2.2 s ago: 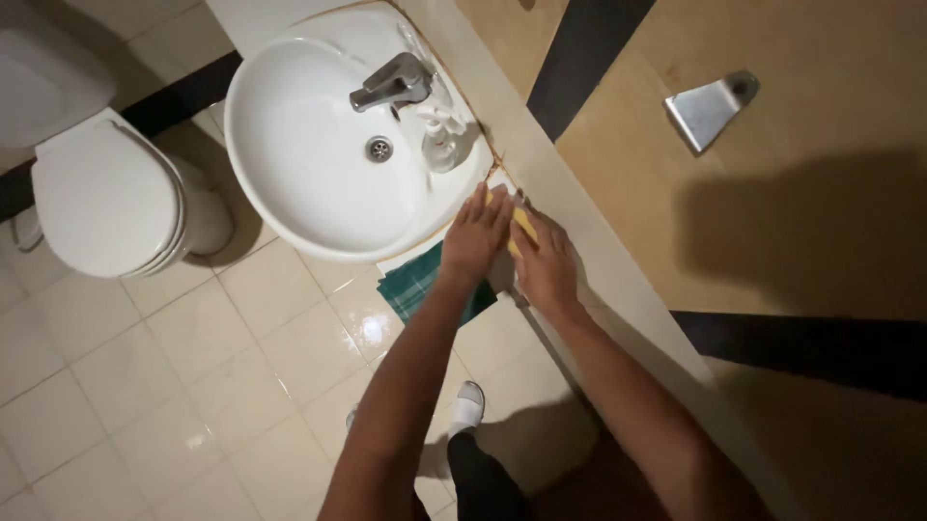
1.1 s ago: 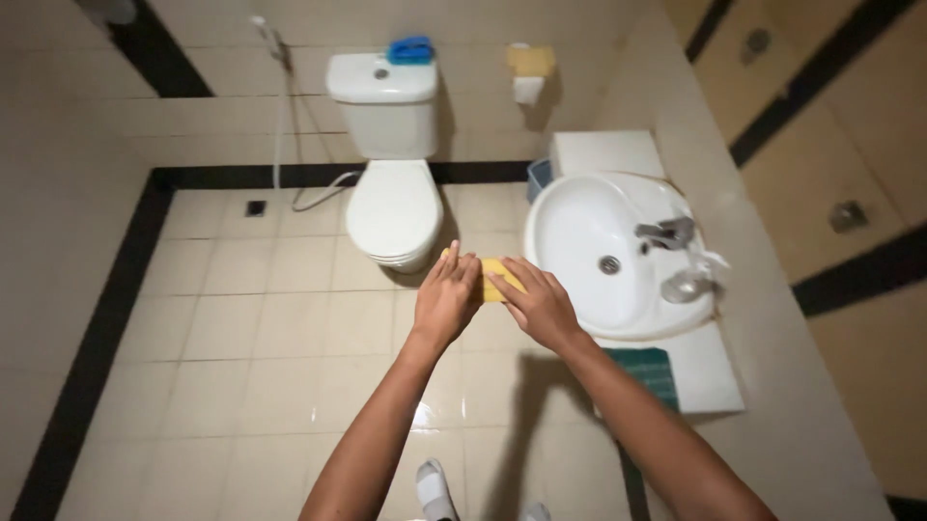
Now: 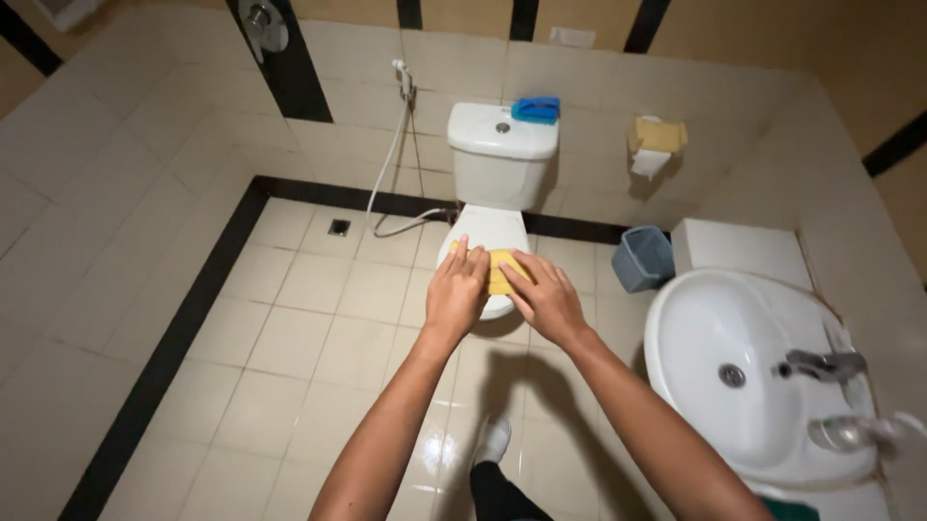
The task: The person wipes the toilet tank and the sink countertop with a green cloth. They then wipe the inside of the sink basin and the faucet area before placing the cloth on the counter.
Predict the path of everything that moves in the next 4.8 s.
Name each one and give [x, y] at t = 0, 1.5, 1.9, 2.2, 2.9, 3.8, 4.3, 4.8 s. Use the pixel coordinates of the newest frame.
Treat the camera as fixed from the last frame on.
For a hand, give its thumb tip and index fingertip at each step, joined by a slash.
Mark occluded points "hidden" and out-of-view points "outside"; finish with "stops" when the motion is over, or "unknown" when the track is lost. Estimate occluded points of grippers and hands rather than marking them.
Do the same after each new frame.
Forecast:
yellow sponge cloth: [495, 271] [381, 66] [372, 79] [366, 81] [402, 103] [477, 102] stops
left hand: [481, 281]/[484, 252] [389, 141]/[389, 101] [381, 145]/[387, 124] [379, 151]/[382, 129] [407, 167]/[409, 146] [486, 183]/[486, 147] [619, 248]/[640, 205] [709, 340]/[747, 303]
right hand: [512, 294]/[503, 265] [417, 136]/[409, 108] [404, 135]/[399, 110] [398, 135]/[390, 108] [434, 172]/[429, 142] [511, 196]/[522, 157] [641, 278]/[675, 243] [728, 380]/[784, 363]

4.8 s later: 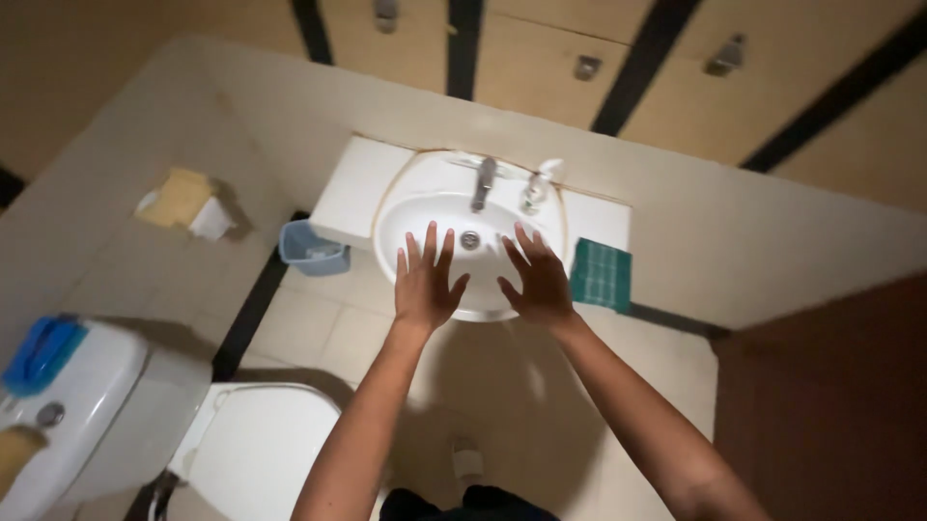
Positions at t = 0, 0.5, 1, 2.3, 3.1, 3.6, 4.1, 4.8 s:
green plaid cloth: [601, 275] [601, 275] [601, 275] [557, 219] [445, 174] [431, 165] [433, 142] [432, 180]
left hand: [466, 279]/[449, 231] [511, 288]/[507, 242] [525, 292]/[530, 253] [549, 267]/[546, 244] [455, 225]/[458, 203] [442, 220]/[445, 199] [445, 196]/[446, 175] [442, 233]/[445, 212]
right hand: [501, 283]/[507, 240] [548, 302]/[566, 265] [561, 308]/[583, 281] [535, 283]/[556, 252] [453, 226]/[470, 213] [439, 220]/[455, 207] [442, 196]/[457, 184] [440, 238]/[458, 226]

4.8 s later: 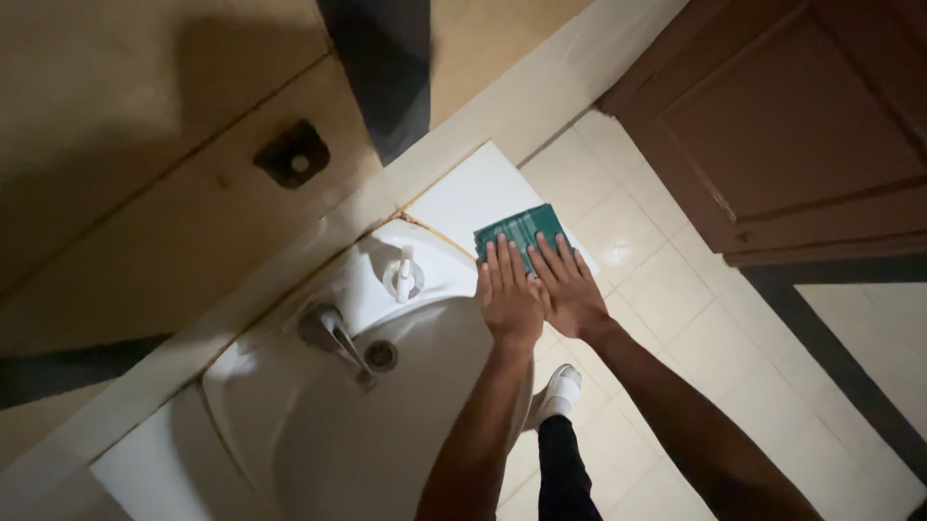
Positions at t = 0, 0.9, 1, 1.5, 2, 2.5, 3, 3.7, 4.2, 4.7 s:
green plaid cloth: [521, 243] [500, 189] [508, 198] [538, 249] [535, 219] [513, 246] [491, 202] [488, 216] [476, 205] [520, 260]
left hand: [532, 274]/[507, 243] [505, 219]/[483, 186] [512, 228]/[492, 194] [539, 280]/[522, 244] [539, 246]/[523, 211] [516, 273]/[494, 241] [499, 232]/[473, 202] [500, 240]/[472, 211] [491, 236]/[461, 207] [532, 291]/[507, 259]
right hand: [534, 282]/[533, 246] [509, 226]/[509, 190] [514, 235]/[517, 201] [542, 288]/[547, 255] [541, 256]/[546, 221] [518, 280]/[520, 246] [504, 239]/[500, 204] [503, 253]/[496, 218] [497, 240]/[486, 207] [538, 296]/[531, 261]

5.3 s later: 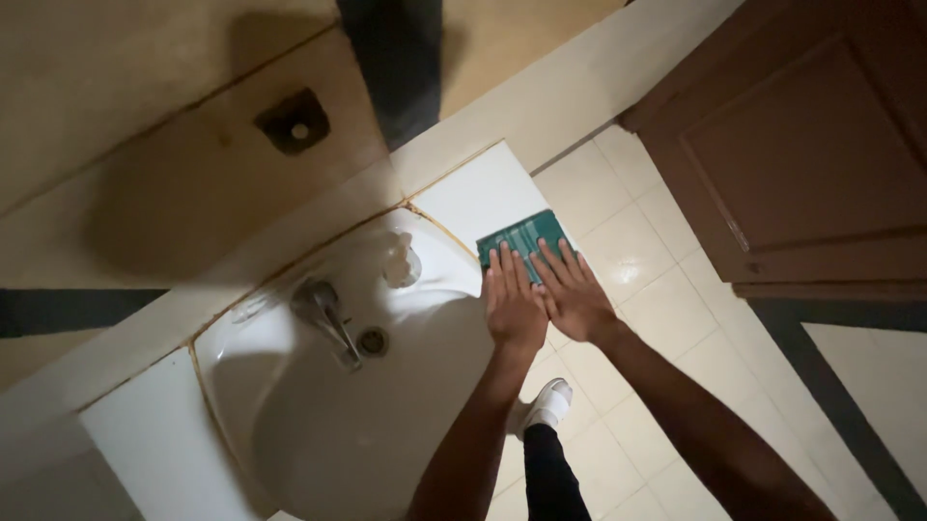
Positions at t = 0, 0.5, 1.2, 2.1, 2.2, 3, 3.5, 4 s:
green plaid cloth: [524, 250] [494, 186] [520, 224] [532, 242] [529, 236] [494, 157] [508, 163] [540, 234]
left hand: [537, 282]/[511, 250] [504, 222]/[481, 190] [524, 258]/[508, 223] [537, 273]/[520, 239] [535, 266]/[519, 232] [507, 192]/[484, 163] [511, 196]/[496, 161] [531, 256]/[529, 222]
right hand: [538, 289]/[534, 252] [509, 224]/[504, 189] [528, 264]/[531, 229] [540, 269]/[538, 235] [539, 263]/[537, 228] [511, 187]/[501, 151] [514, 191]/[517, 157] [531, 255]/[550, 228]

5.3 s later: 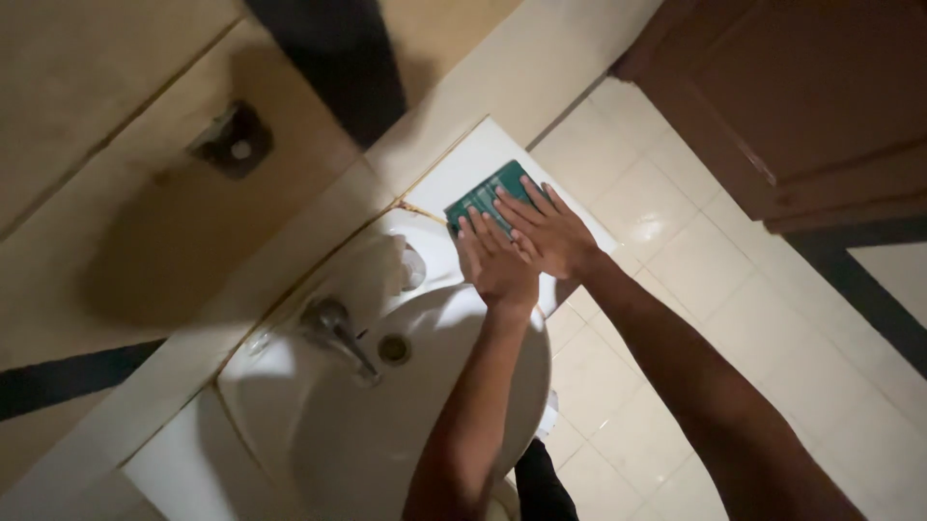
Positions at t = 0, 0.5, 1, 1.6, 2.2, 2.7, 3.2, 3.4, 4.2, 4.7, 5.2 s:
green plaid cloth: [494, 204] [461, 176] [464, 192] [466, 165] [506, 214] [516, 241] [459, 198] [440, 179] [480, 212] [509, 252] [477, 228]
left hand: [471, 243]/[475, 216] [454, 213]/[441, 189] [452, 232]/[452, 203] [445, 205]/[441, 175] [479, 246]/[487, 215] [527, 271]/[505, 239] [477, 234]/[449, 205] [461, 214]/[430, 189] [490, 242]/[466, 217] [524, 283]/[497, 253] [456, 268]/[457, 236]
right hand: [512, 235]/[497, 203] [487, 206]/[466, 175] [485, 223]/[471, 189] [487, 194]/[473, 158] [519, 242]/[515, 205] [528, 267]/[524, 229] [479, 228]/[464, 191] [463, 210]/[446, 172] [495, 239]/[488, 204] [523, 279]/[516, 241] [493, 256]/[482, 218]

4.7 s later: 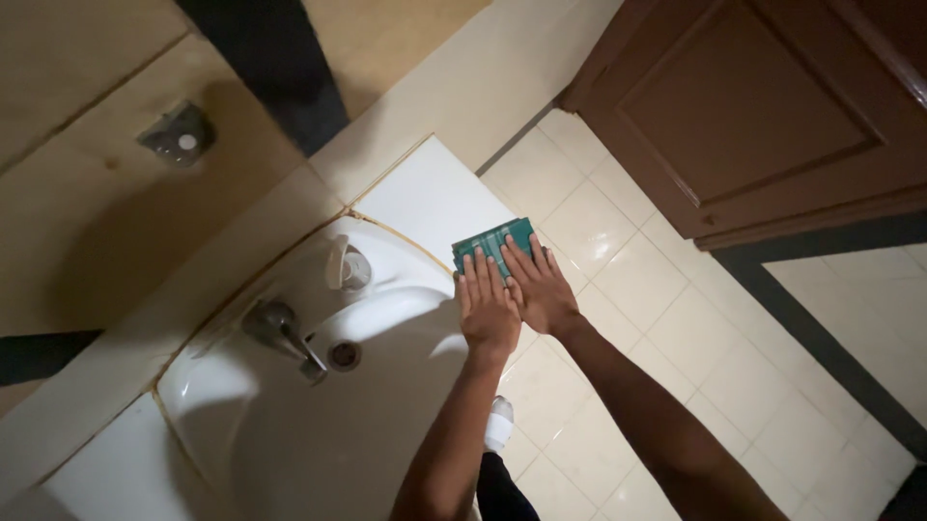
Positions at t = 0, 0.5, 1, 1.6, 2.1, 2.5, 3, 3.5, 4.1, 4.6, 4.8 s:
green plaid cloth: [497, 255] [469, 230] [437, 198] [437, 180] [471, 222] [477, 242] [448, 221] [426, 199] [424, 207] [443, 182] [440, 173]
left hand: [509, 285]/[485, 255] [445, 267]/[449, 237] [434, 240]/[425, 209] [456, 215]/[430, 186] [486, 252]/[463, 223] [495, 277]/[470, 248] [424, 256]/[420, 228] [406, 234]/[407, 206] [396, 241]/[398, 212] [460, 214]/[436, 188] [458, 205]/[434, 180]
right hand: [508, 281]/[504, 246] [483, 257]/[475, 222] [456, 224]/[442, 189] [453, 206]/[444, 173] [487, 246]/[480, 212] [492, 269]/[484, 235] [466, 247]/[454, 214] [443, 225]/[429, 190] [447, 234]/[435, 199] [461, 209]/[450, 174] [458, 201]/[448, 166]

